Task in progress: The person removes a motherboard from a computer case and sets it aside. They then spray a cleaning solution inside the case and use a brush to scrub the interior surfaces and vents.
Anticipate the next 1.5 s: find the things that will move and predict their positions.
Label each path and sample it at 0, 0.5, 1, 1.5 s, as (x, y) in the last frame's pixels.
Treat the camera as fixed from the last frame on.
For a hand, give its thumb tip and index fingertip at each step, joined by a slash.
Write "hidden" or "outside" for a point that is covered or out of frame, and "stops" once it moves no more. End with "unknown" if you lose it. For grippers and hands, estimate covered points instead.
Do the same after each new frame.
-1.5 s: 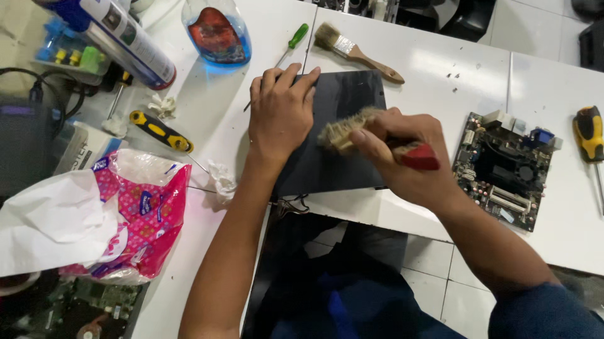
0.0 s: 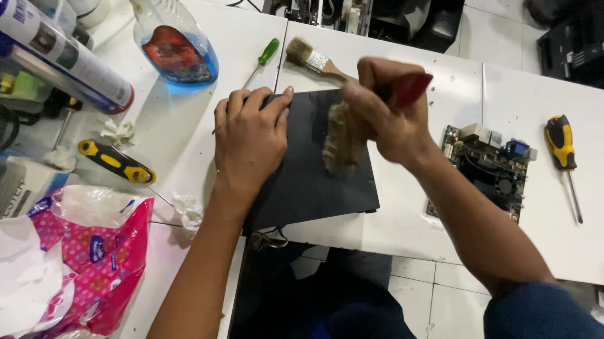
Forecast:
red-handled brush: (368, 118) (384, 103) (380, 87) (392, 164)
left hand: (285, 111)/(292, 93) (305, 120)/(293, 90) (303, 114)/(291, 91) (299, 107)/(291, 94)
right hand: (352, 93)/(371, 113) (356, 85)/(380, 92) (354, 43)/(370, 65) (358, 132)/(374, 153)

